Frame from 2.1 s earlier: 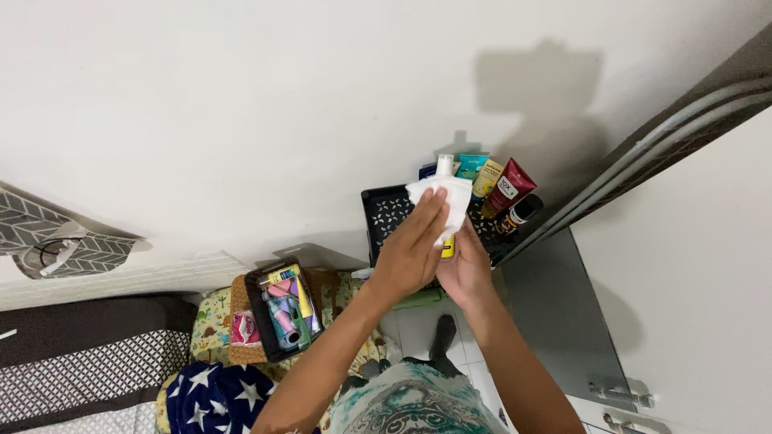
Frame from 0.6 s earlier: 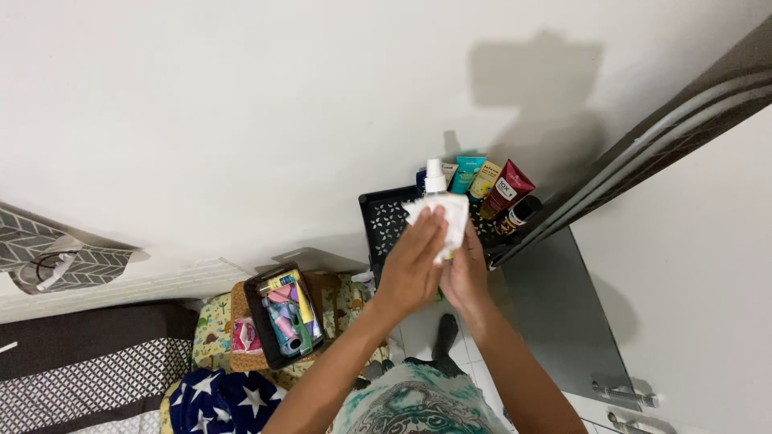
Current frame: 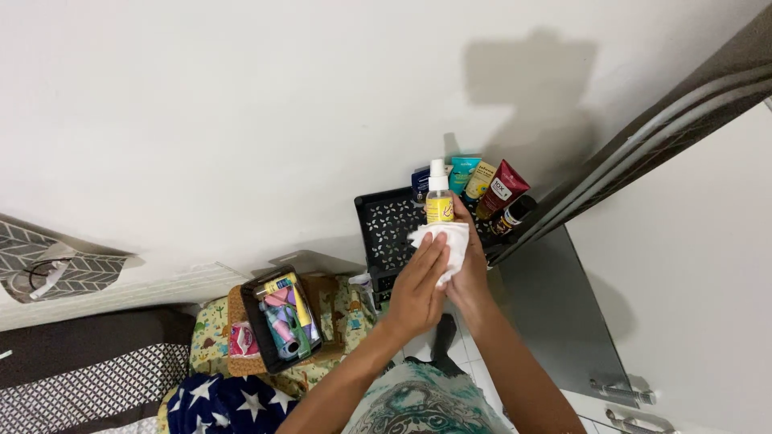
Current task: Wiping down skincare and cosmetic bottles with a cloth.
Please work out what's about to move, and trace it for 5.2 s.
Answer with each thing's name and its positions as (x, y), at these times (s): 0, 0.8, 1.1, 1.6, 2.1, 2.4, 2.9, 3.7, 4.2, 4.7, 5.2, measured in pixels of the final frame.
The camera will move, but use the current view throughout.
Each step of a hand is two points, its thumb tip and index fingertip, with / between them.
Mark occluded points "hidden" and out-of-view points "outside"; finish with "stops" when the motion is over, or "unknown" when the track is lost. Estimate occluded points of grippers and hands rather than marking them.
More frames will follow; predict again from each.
white wiping cloth: (446, 246) (451, 235) (444, 207) (444, 220) (453, 249) (448, 201) (456, 237) (422, 234) (444, 227) (444, 235) (443, 237)
left hand: (441, 278)/(447, 246) (433, 254)/(448, 231) (425, 228)/(439, 201) (429, 236)/(440, 215) (440, 267)/(455, 250) (428, 223)/(445, 198) (436, 256)/(453, 237) (401, 253)/(413, 228) (436, 243)/(443, 227) (436, 251)/(439, 236) (436, 249)/(435, 238)
right hand: (455, 224)/(451, 199) (466, 216)/(455, 191) (465, 223)/(446, 200) (462, 219)/(442, 208) (473, 215)/(451, 200) (466, 219)/(445, 204) (473, 218)/(457, 196) (476, 206)/(466, 189) (454, 217)/(443, 205) (455, 219)/(445, 206) (450, 223)/(444, 208)

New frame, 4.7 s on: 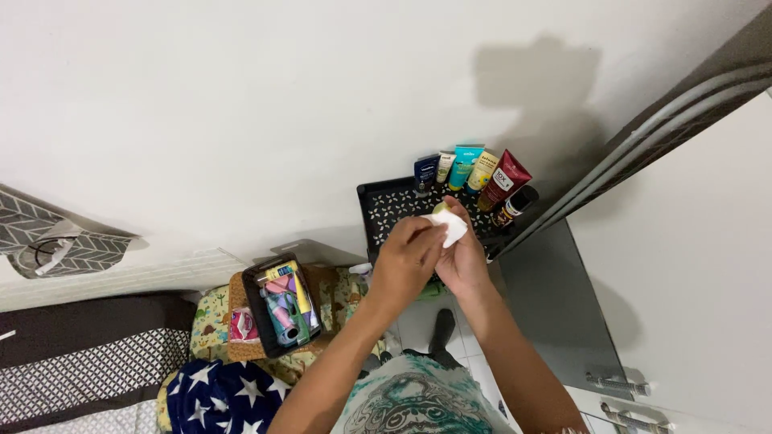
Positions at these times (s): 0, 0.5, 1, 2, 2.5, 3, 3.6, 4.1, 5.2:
yellow-label spray bottle: (442, 209) (442, 211) (445, 213) (439, 228) (443, 228) (454, 229) (458, 221) stops
white wiping cloth: (449, 227) (448, 229) (436, 228) (416, 235) (412, 232) (434, 236) (441, 228) (436, 223) (441, 231)
left hand: (441, 243)/(444, 227) (440, 241)/(439, 230) (431, 236)/(428, 225) (414, 242)/(411, 235) (412, 236)/(408, 229) (431, 243)/(431, 237) (444, 235)/(440, 229) (437, 230)/(431, 229) (441, 239)/(440, 225)
right hand: (459, 213)/(449, 200) (453, 217)/(448, 202) (460, 215)/(452, 203) (451, 225)/(444, 214) (457, 223)/(451, 211) (468, 226)/(462, 215) (472, 217)/(465, 205) (473, 212)/(465, 199) (471, 211)/(461, 198)

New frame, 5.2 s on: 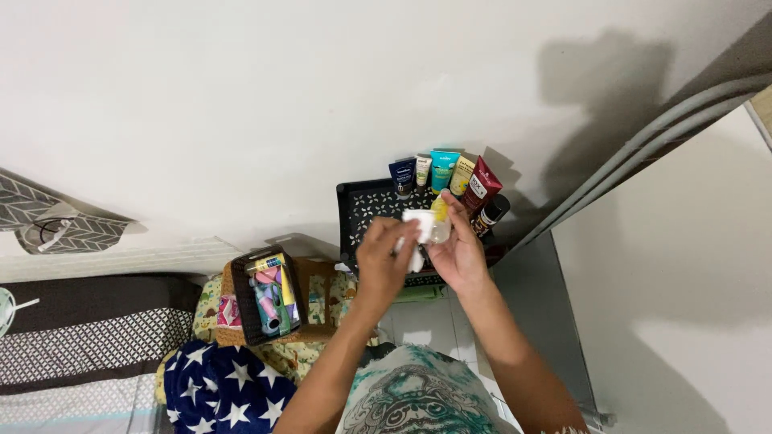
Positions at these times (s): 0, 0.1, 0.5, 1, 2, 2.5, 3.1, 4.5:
white wiping cloth: (417, 228) (443, 234) (431, 231) (443, 244) (425, 221) (416, 213) (431, 226) (412, 221)
left hand: (417, 236)/(416, 222) (437, 251)/(440, 235) (424, 249)/(428, 234) (442, 265)/(447, 242) (418, 230)/(420, 213) (409, 227)/(414, 212) (422, 242)/(425, 231) (412, 227)/(408, 221)

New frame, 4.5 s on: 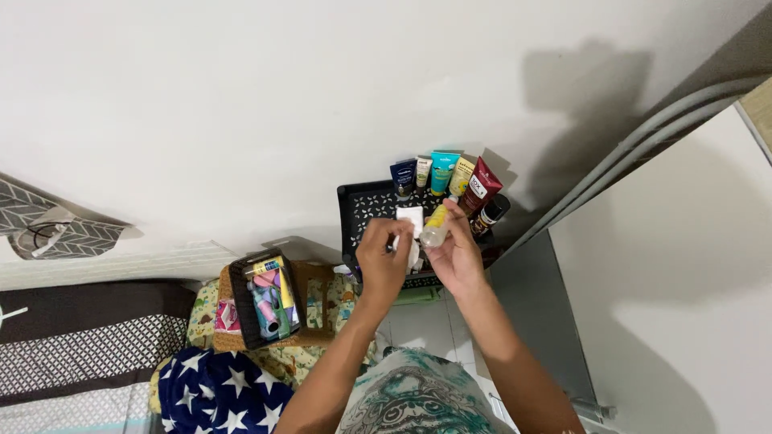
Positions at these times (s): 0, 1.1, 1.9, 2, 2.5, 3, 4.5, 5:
yellow-label spray bottle: (438, 221) (429, 216) (436, 216) (436, 214) (432, 214) (429, 210) (447, 216) (456, 215)
white wiping cloth: (410, 224) (430, 245) (411, 232) (413, 232) (413, 230) (414, 228) (425, 233) (406, 263)
left hand: (410, 230)/(406, 224) (429, 252)/(428, 234) (405, 235)/(409, 222) (406, 233)/(410, 221) (406, 232)/(407, 219) (410, 236)/(409, 227) (418, 245)/(423, 229) (398, 259)/(406, 244)
right hand: (451, 217)/(447, 204) (442, 215)/(437, 202) (449, 213)/(445, 200) (446, 213)/(443, 199) (449, 206)/(442, 195) (448, 206)/(438, 198) (462, 212)/(455, 198) (451, 224)/(495, 189)

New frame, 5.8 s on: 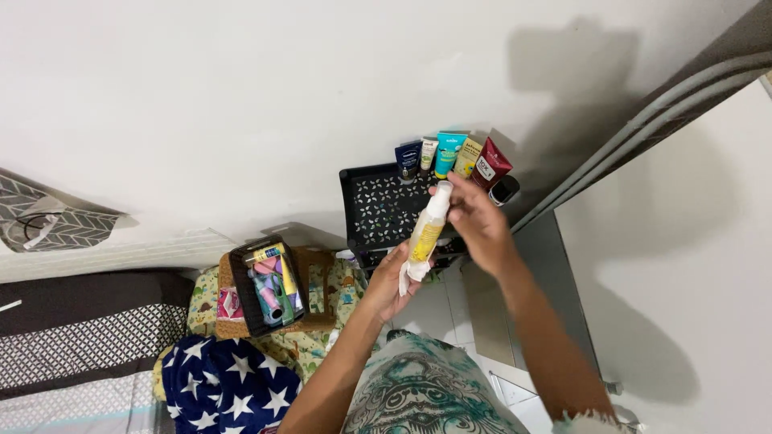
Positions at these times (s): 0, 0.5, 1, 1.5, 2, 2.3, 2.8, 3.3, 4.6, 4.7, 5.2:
yellow-label spray bottle: (429, 225) (434, 225) (452, 173) (440, 171) (441, 169) stops
white wiping cloth: (413, 274) (407, 270) (390, 269) (387, 271) (384, 271) (384, 270) (408, 245) (413, 238) (361, 216) stops
small blue bottle with black cap: (275, 315) (275, 315) (275, 315) (275, 315) (275, 315) (275, 315) (275, 315) (275, 315) (275, 315) (409, 196) (408, 202)
left hand: (402, 244)/(424, 240) (401, 239)/(426, 249) (388, 253)/(399, 248) (383, 255)/(393, 251) (381, 256)/(390, 252) (376, 251)/(389, 247) (403, 237)/(407, 222) (403, 232)/(402, 223) (347, 219)/(357, 213) (348, 218)/(360, 215) (348, 220)/(361, 219)
right hand: (451, 214)/(450, 177) (449, 211)/(439, 197) (456, 160)/(464, 150) (443, 165)/(449, 156) (444, 163)/(449, 145) (442, 173)/(444, 163) (412, 242)/(411, 241) (417, 234)/(419, 221) (410, 213)/(415, 197) (412, 209)/(419, 192) (410, 207)/(413, 196)

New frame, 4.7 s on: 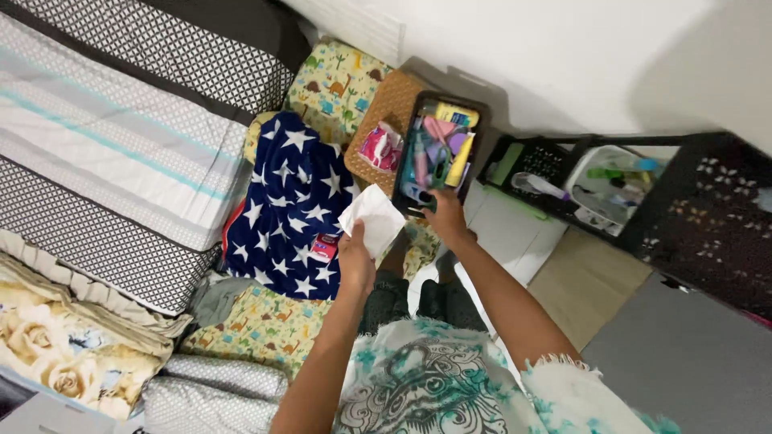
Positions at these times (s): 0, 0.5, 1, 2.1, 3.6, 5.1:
white wiping cloth: (373, 219) (370, 221) (387, 241) (399, 270) (421, 268) (411, 258)
small blue bottle with black cap: (420, 197) (419, 204) (398, 253) (424, 254) (416, 247) (412, 242)
left hand: (358, 222)/(369, 219) (357, 225)/(370, 222) (384, 246)/(394, 245) (388, 275)/(398, 264) (426, 308)/(441, 283) (404, 271)/(407, 251)
right hand: (423, 208)/(429, 190) (421, 207)/(424, 196) (415, 237)/(414, 221) (438, 241)/(427, 223) (446, 244)/(432, 214) (433, 255)/(426, 213)

